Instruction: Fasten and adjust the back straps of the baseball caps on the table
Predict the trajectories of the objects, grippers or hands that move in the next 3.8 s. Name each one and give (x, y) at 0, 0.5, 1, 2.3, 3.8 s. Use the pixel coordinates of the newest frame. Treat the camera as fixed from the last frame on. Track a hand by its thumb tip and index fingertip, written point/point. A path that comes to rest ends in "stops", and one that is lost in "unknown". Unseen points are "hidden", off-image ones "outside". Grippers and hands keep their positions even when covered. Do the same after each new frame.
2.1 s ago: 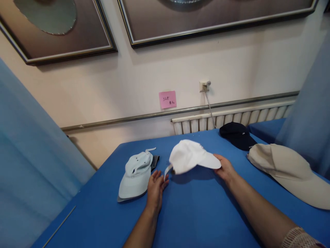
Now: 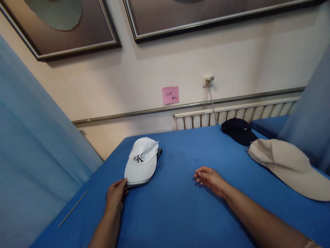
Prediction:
beige baseball cap: (286, 165) (286, 165) (283, 161) (202, 158) (203, 158)
left hand: (127, 179)/(124, 180) (176, 171)/(176, 168) (189, 180)/(191, 179) (182, 168)/(181, 161) (188, 174)/(186, 176)
right hand: (196, 173)/(197, 173) (271, 172)/(281, 166) (314, 177)/(326, 175) (192, 177)/(186, 168) (185, 179)/(182, 173)

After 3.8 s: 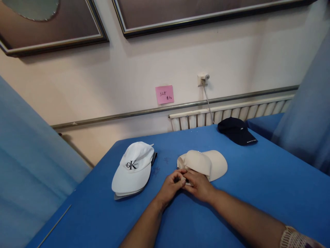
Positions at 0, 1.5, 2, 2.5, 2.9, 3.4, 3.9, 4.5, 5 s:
beige baseball cap: (202, 165) (196, 171) (182, 158) (186, 152) (179, 155) (134, 158) (135, 160) stops
navy baseball cap: (236, 130) (236, 130) (236, 130) (236, 130) (236, 130) (236, 130) (236, 130) (236, 129) (194, 159)
left hand: (186, 181)/(184, 183) (180, 177)/(176, 170) (158, 165)/(163, 162) (168, 167)/(177, 165) (173, 169)/(171, 165) (117, 176)/(117, 169) (129, 175)/(124, 167) (193, 179)/(195, 176) (174, 169)/(177, 167)
right hand: (182, 186)/(179, 181) (213, 156)/(213, 159) (204, 163)/(199, 158) (199, 166)/(201, 160) (188, 184)/(186, 181) (187, 190)/(186, 187) (209, 160)/(212, 155) (242, 139)/(245, 137) (219, 154)/(218, 152)

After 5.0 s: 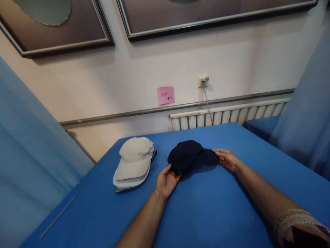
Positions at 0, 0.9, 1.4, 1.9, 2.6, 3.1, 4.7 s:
navy baseball cap: (190, 156) (196, 158) (196, 158) (196, 159) (197, 159) (197, 161) (178, 163)
left hand: (172, 165)/(174, 163) (181, 171)/(180, 168) (184, 176)/(183, 172) (189, 180)/(187, 177) (184, 177)/(185, 176) (170, 174)/(172, 170) (159, 164)/(160, 157)
right hand: (215, 153)/(215, 150) (192, 175)/(186, 164) (192, 175)/(186, 169) (191, 178)/(186, 171) (188, 179)/(185, 171) (185, 186)/(185, 180) (197, 165)/(196, 164)

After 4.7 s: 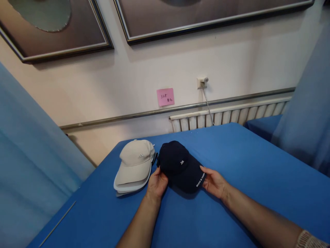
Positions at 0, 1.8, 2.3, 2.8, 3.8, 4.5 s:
navy baseball cap: (180, 165) (135, 155) stops
left hand: (160, 166)/(162, 159) (173, 170)/(179, 167) (187, 172)/(191, 180) (188, 174)/(191, 182) (159, 135)/(167, 149) (165, 141)/(171, 156)
right hand: (200, 167)/(198, 167) (175, 198)/(174, 207) (185, 178)/(184, 191) (187, 176)/(186, 188) (226, 123)/(221, 139) (216, 131)/(213, 147)

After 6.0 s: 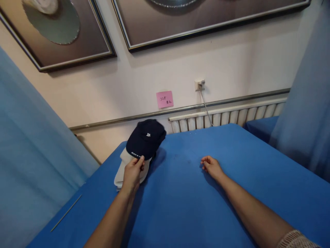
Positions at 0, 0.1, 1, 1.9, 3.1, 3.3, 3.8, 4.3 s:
navy baseball cap: (146, 139) (155, 137) (185, 164) (181, 159) (178, 157) stops
left hand: (145, 156)/(143, 162) (148, 156)/(146, 162) (169, 151)/(168, 149) (179, 179)/(183, 176) (182, 183)/(183, 172) (180, 181)/(181, 171) (181, 180)/(183, 172) (184, 187)/(189, 180)

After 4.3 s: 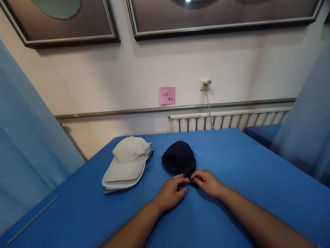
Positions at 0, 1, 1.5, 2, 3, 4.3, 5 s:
left hand: (186, 191)/(191, 184) (186, 190)/(190, 183) (187, 192)/(192, 179) (183, 188)/(187, 183) (186, 183)/(187, 183) stops

